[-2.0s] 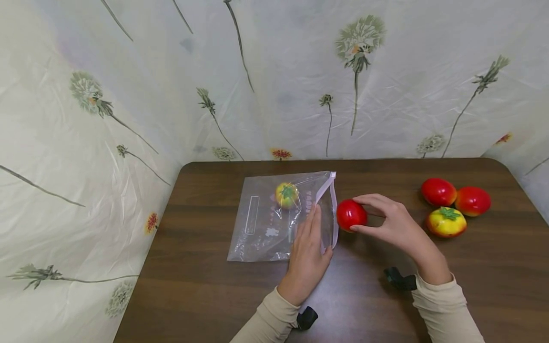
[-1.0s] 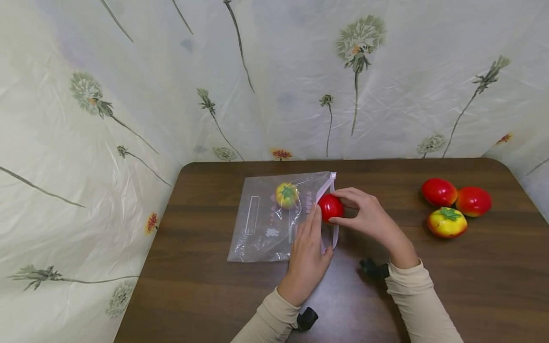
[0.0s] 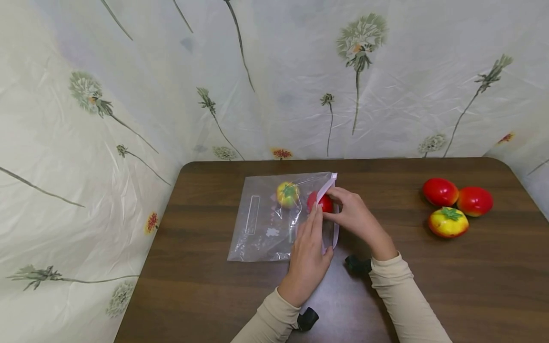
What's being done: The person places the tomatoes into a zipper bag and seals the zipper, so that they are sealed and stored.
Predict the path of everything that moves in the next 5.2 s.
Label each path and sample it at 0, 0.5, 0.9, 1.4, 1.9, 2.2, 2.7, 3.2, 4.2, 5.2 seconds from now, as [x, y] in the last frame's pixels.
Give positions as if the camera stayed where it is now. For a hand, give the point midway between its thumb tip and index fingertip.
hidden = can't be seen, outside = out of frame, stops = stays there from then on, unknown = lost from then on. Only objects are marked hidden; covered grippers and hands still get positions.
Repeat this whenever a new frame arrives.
red tomato: [320, 204] [318, 205] [316, 204] [308, 202] [302, 196] [301, 193] [299, 191] stops
yellow tomato with green stem: [287, 194] [287, 194] [287, 194] [283, 193] [276, 190] [274, 189] stops
right hand: [329, 202] [330, 205] [333, 209] [328, 211] [323, 209] [321, 207] [318, 207] [318, 207] [318, 207] [332, 209]

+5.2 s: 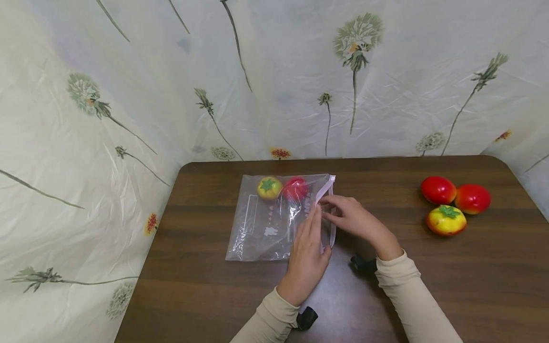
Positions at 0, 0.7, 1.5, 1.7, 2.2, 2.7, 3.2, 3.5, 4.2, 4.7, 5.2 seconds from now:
yellow-red tomato with green stem: [446, 220] [446, 220] [446, 220] [446, 220] [446, 220] [446, 220] [447, 218] [450, 217] [453, 216] [447, 216] [434, 215]
right hand: [330, 208] [350, 205] [376, 209] [385, 210] [406, 212] [426, 212] [443, 210] [449, 213] [454, 212] [450, 213] [440, 213]

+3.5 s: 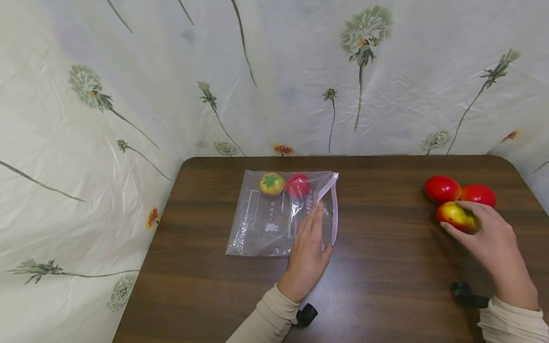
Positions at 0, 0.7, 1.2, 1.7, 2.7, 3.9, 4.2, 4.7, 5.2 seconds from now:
yellow-red tomato with green stem: [456, 216] [459, 216] [453, 216] [439, 214] [409, 212] [371, 205] [360, 204] [345, 208] [334, 207]
right hand: [454, 212] [459, 212] [455, 213] [444, 212] [416, 210] [377, 204] [367, 203] [353, 204] [341, 204]

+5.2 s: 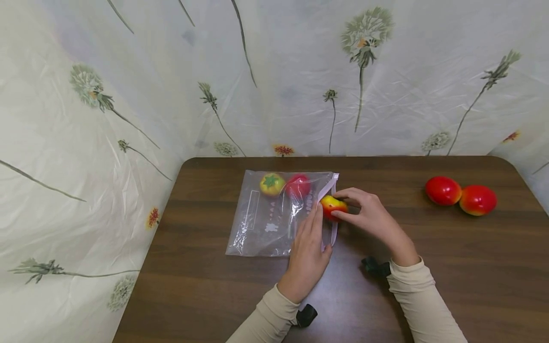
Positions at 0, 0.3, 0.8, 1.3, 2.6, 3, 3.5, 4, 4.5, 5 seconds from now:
yellow-red tomato with green stem: [334, 208] [329, 209] [329, 210] [328, 209] [315, 205] [311, 205] [305, 205] [298, 210] [292, 212] [292, 215]
right hand: [341, 205] [335, 206] [333, 207] [339, 210] [333, 207] [328, 206] [327, 207] [322, 206] [319, 210] [318, 211]

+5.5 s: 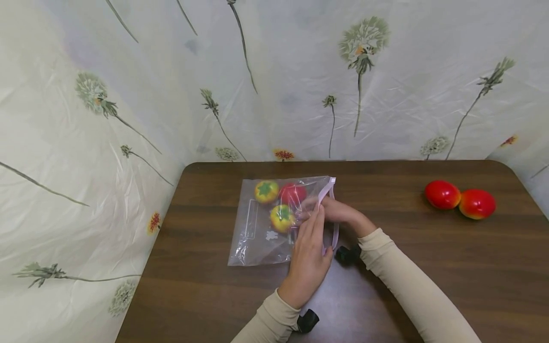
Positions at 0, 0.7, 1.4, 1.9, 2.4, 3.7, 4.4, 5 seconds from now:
right hand: [310, 215] [311, 215] [325, 216] [344, 208] [367, 201] [437, 190] [445, 192] [444, 193]

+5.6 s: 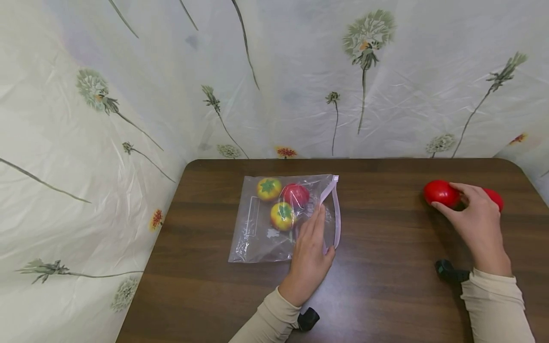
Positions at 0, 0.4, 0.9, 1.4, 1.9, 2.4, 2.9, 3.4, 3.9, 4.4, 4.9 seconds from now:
red tomato: [441, 194] [433, 196] [419, 196] [401, 199] [386, 201] [370, 204] [356, 204] [345, 205] [332, 206] [324, 206] [318, 208]
right hand: [447, 193] [441, 193] [428, 194] [415, 197] [399, 199] [383, 200] [368, 201] [357, 203] [343, 203] [338, 203] [329, 206]

